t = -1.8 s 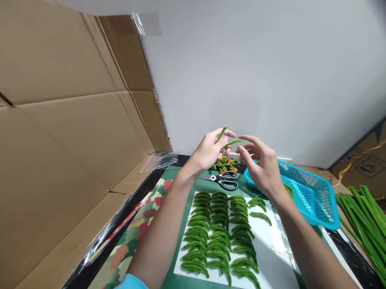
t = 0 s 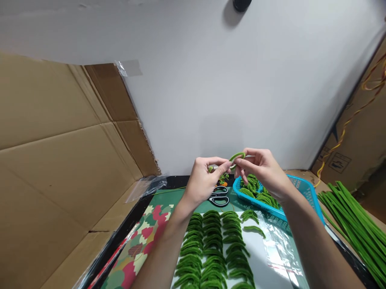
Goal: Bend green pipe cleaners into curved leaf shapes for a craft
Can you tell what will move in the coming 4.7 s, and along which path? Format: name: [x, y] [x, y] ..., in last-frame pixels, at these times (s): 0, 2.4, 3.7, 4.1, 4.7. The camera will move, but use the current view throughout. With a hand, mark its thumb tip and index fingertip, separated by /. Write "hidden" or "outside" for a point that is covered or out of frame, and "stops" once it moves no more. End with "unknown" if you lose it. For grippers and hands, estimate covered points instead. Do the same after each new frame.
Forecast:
folded green pipe cleaner: [237, 157] [212, 141] [220, 147] [220, 151] [227, 161]
straight green pipe cleaner: [210, 169] [192, 167] [194, 173] [194, 174] [199, 162]
left hand: [234, 162]/[235, 168] [206, 142]/[205, 139] [214, 148]/[211, 147] [217, 151]/[213, 149] [224, 156]/[223, 156]

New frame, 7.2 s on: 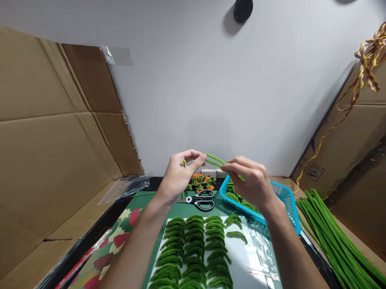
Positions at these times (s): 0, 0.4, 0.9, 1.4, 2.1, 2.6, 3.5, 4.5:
folded green pipe cleaner: [215, 161] [211, 161] [208, 156] [206, 157] [208, 154] [216, 161] [213, 159] [183, 152]
straight green pipe cleaner: [184, 167] [187, 167] [181, 165] [185, 166] [189, 168] [192, 168] [191, 170] [177, 189]
left hand: [210, 154]/[207, 162] [204, 153]/[201, 159] [200, 149]/[199, 153] unknown
right hand: [229, 167]/[221, 173] [219, 169]/[213, 175] [216, 166]/[210, 171] [211, 168]/[207, 171] [220, 163]/[212, 155] [223, 162]/[222, 166] [220, 163]/[219, 166] [203, 205]/[198, 198]

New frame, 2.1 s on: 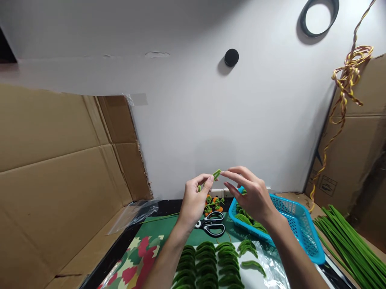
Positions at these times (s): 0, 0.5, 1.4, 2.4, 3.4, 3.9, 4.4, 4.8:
black and white scissors: [209, 224] [209, 224] [209, 224] [205, 227] [224, 180] [254, 172] [200, 207] [200, 207]
folded green pipe cleaner: [216, 174] [224, 181] [221, 178] [193, 174] [175, 166] [181, 169] [186, 173] [191, 173]
straight green pipe cleaner: [199, 189] [202, 189] [201, 191] [189, 211] [172, 217] hidden hidden hidden
left hand: [215, 175]/[218, 182] [221, 176]/[220, 187] [220, 177]/[221, 182] [197, 169]/[193, 174] [178, 166]/[182, 169] [184, 169]/[188, 171] [189, 172]/[192, 174] [192, 174]/[196, 176]
right hand: [227, 183]/[220, 175] [230, 182]/[230, 185] [227, 182]/[227, 186] [215, 228]/[210, 220] [227, 190]/[227, 178] [271, 183]/[242, 166] [211, 198]/[190, 213] [210, 200]/[187, 215]

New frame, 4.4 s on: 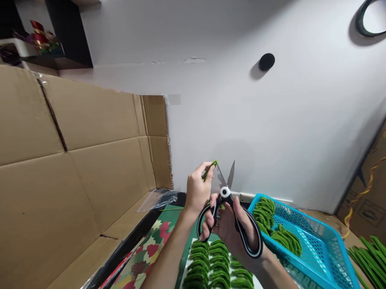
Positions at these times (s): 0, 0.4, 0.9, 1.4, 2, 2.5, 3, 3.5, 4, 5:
black and white scissors: [226, 199] [227, 199] [234, 193] [236, 190] [237, 191] [238, 190] [239, 191] [239, 191] [242, 192] [246, 193]
folded green pipe cleaner: [211, 167] [216, 168] [226, 171] [230, 174] [231, 173] [232, 173] [233, 175] [233, 175] [234, 177] [239, 178]
left hand: [215, 166]/[216, 169] [217, 168]/[220, 171] [227, 175]/[231, 176] [228, 177]/[232, 179] [228, 178]/[233, 179] [226, 179]/[234, 177] [227, 181]/[236, 178] [227, 182]/[235, 180] [229, 184]/[235, 181] [231, 184]/[237, 189]
right hand: [236, 193]/[215, 203] [236, 195]/[213, 204] [243, 188]/[219, 196] [247, 184]/[222, 195] [245, 185]/[222, 194] [247, 184]/[226, 195] [247, 184]/[227, 197] [241, 188]/[227, 200] [242, 195]/[234, 205] [246, 198]/[239, 198]

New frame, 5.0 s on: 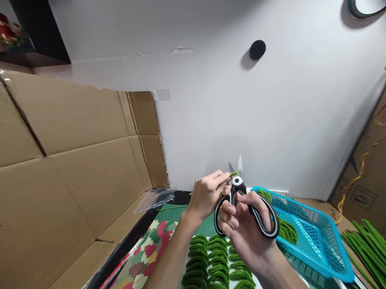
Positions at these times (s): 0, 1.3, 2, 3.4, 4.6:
black and white scissors: [239, 189] [242, 192] [245, 193] [249, 199] [220, 219]
folded green pipe cleaner: [233, 174] [236, 177] [239, 180] [215, 180] hidden
left hand: [226, 181]/[232, 185] [226, 186]/[230, 194] [230, 186]/[234, 194] [215, 180]/[217, 186] [222, 188]/[217, 197]
right hand: [239, 194]/[232, 195] [240, 197]/[235, 197] [237, 196]/[240, 203] [261, 208]/[246, 198] [226, 214]/[222, 216]

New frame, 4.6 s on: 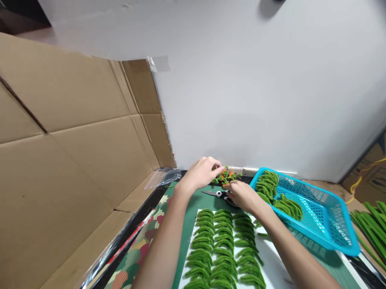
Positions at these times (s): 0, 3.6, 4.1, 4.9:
black and white scissors: [223, 195] [250, 187] stops
folded green pipe cleaner: hidden [236, 157] [253, 171] [254, 168]
left hand: [226, 167]/[221, 176] [239, 158]/[228, 169] [254, 171]/[238, 188] [257, 170]/[238, 186]

